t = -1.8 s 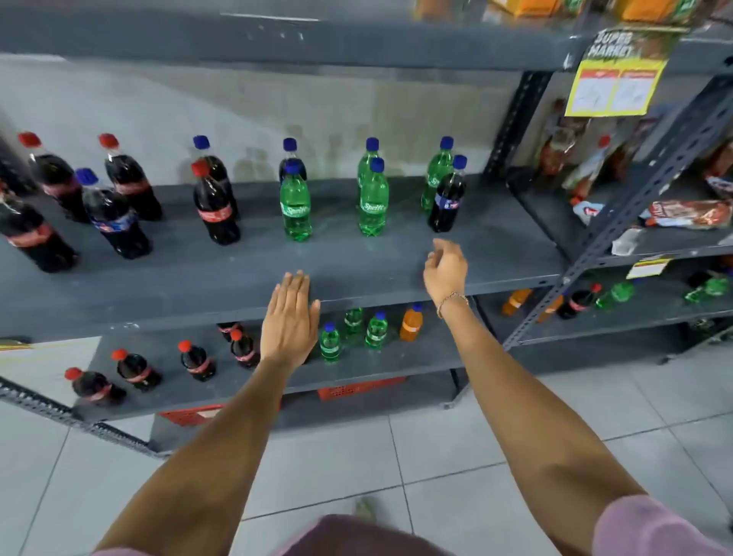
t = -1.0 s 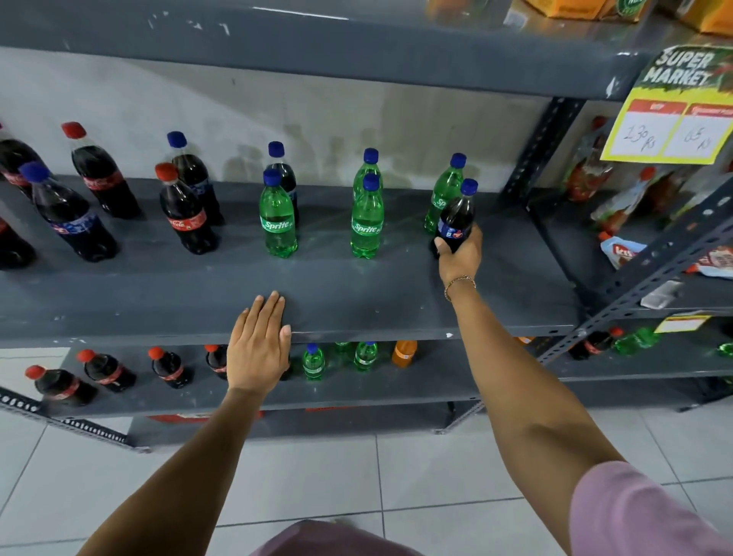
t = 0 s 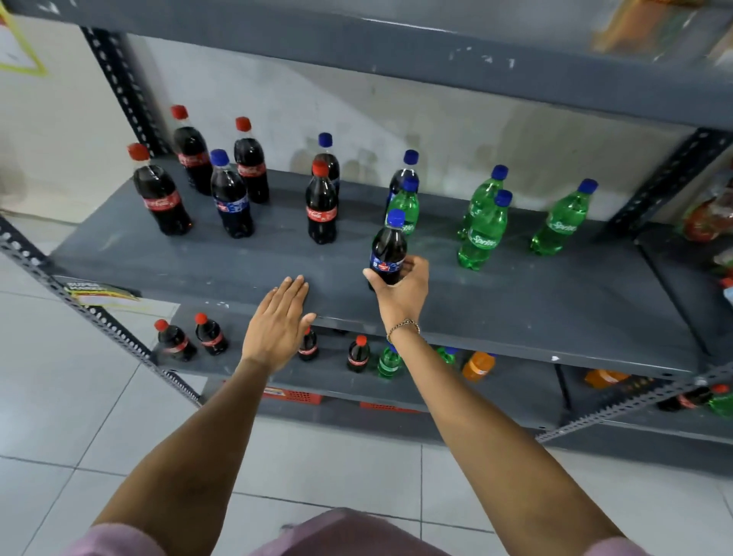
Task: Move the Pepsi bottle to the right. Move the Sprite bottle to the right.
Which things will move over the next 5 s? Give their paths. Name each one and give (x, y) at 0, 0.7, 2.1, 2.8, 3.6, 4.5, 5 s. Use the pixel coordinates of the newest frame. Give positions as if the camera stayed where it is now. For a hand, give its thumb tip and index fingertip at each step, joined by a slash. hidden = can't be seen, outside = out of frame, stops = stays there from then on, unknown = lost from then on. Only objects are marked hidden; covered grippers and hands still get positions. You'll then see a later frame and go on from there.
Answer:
Pepsi bottle with blue cap: (388, 251) (352, 231) (352, 231) (352, 231) (352, 231) (353, 230) (399, 225)
green Sprite bottle: (404, 207) (404, 207) (529, 288) (572, 254) stops
left hand: (312, 308)/(298, 290) (311, 309)/(298, 295) (440, 334)/(428, 313) (441, 329)/(425, 311) (421, 324)/(407, 306) (314, 309)/(303, 295) (315, 308)/(303, 293)
right hand: (366, 271)/(399, 260) (382, 271)/(399, 256) (511, 304)/(534, 294) (551, 274)/(567, 271) (512, 297)/(513, 289) (341, 262)/(356, 252) (382, 256)/(397, 249)

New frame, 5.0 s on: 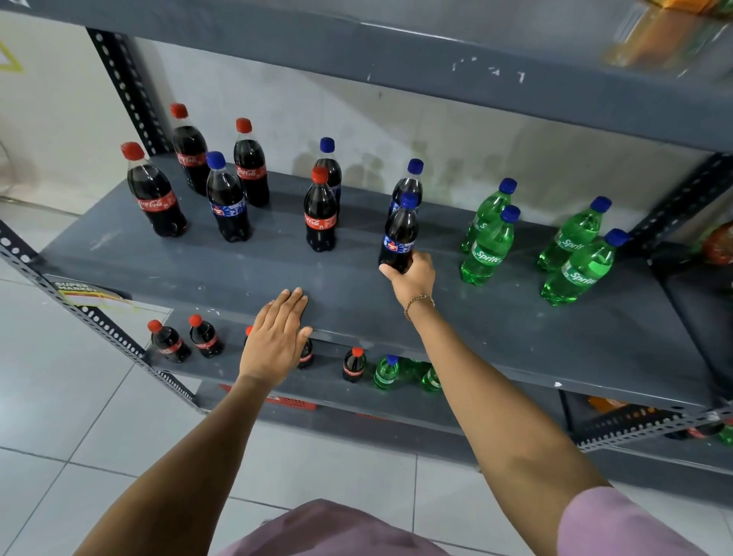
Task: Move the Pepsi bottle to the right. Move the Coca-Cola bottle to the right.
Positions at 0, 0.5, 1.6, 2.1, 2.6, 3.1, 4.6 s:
Coca-Cola bottle with red cap: (321, 213) (321, 213) (319, 211) (295, 223) (208, 228) (182, 218) (183, 221)
Pepsi bottle with blue cap: (228, 202) (228, 202) (228, 202) (228, 202) (228, 202) (228, 202) (315, 216)
left hand: (308, 320)/(298, 303) (308, 321)/(297, 301) (178, 294)/(179, 275) (178, 293)/(180, 276) (166, 292)/(164, 271) (164, 292)/(163, 273) (172, 292)/(171, 272)
right hand: (381, 267)/(397, 260) (384, 269)/(406, 258) (308, 239)/(334, 221) (278, 252)/(305, 241) (193, 261)/(225, 248) (194, 258)/(216, 247) (317, 250)/(332, 229)

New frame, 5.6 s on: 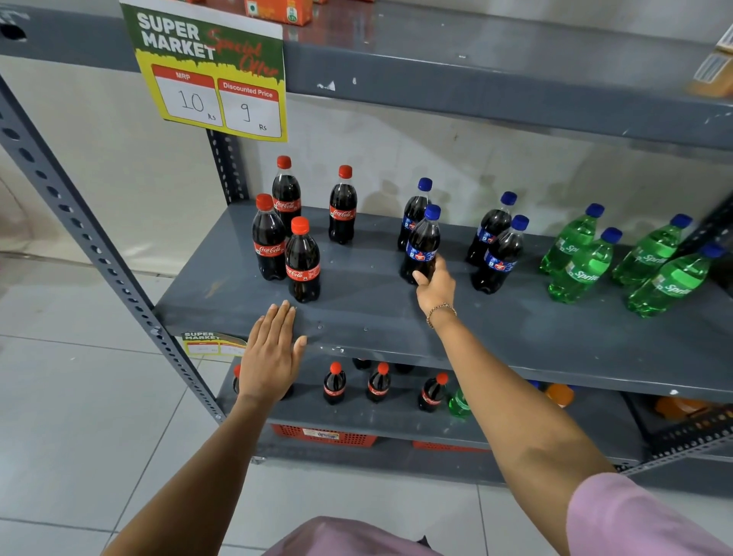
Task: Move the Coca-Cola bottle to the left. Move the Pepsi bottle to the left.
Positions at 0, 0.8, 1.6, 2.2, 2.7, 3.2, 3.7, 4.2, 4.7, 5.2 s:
Coca-Cola bottle with red cap: (302, 264) (303, 260) (337, 240) stops
left hand: (302, 334)/(288, 313) (289, 333)/(272, 312) (289, 334)/(274, 314) (285, 321)/(276, 307) (286, 282)/(240, 246) (287, 273)/(263, 251) (286, 275)/(255, 249) (340, 285)/(311, 271) (346, 267)/(326, 252) (343, 272)/(320, 259)
right hand: (419, 277)/(431, 255) (295, 294)/(314, 271) (330, 270)/(340, 248) (349, 288)/(365, 267) (332, 279)/(356, 256) (327, 274)/(347, 256) (327, 277)/(350, 255) (403, 287)/(411, 290) (409, 280)/(426, 266) (408, 279)/(426, 264)

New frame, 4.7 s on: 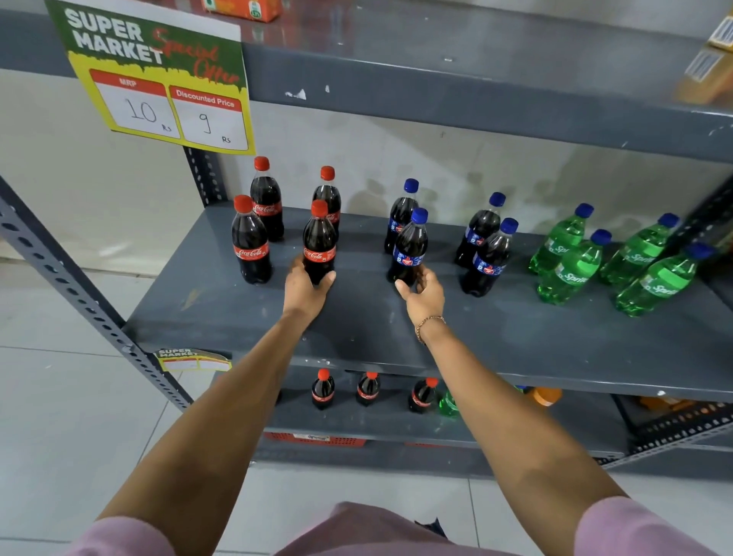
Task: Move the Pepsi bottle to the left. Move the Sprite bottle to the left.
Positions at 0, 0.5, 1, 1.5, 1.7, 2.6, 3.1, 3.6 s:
left hand: (330, 274)/(309, 258) (328, 279)/(304, 265) (406, 285)/(368, 264) (415, 276)/(391, 256) (416, 277)/(392, 256) (497, 285)/(466, 260) (494, 288)/(466, 264) (565, 304)/(534, 281)
right hand: (396, 286)/(414, 270) (395, 285)/(414, 268) (485, 291)/(492, 301) (476, 290)/(489, 272) (475, 291)/(488, 273) (553, 297)/(572, 280) (555, 296)/(571, 279) (624, 307)/(658, 309)

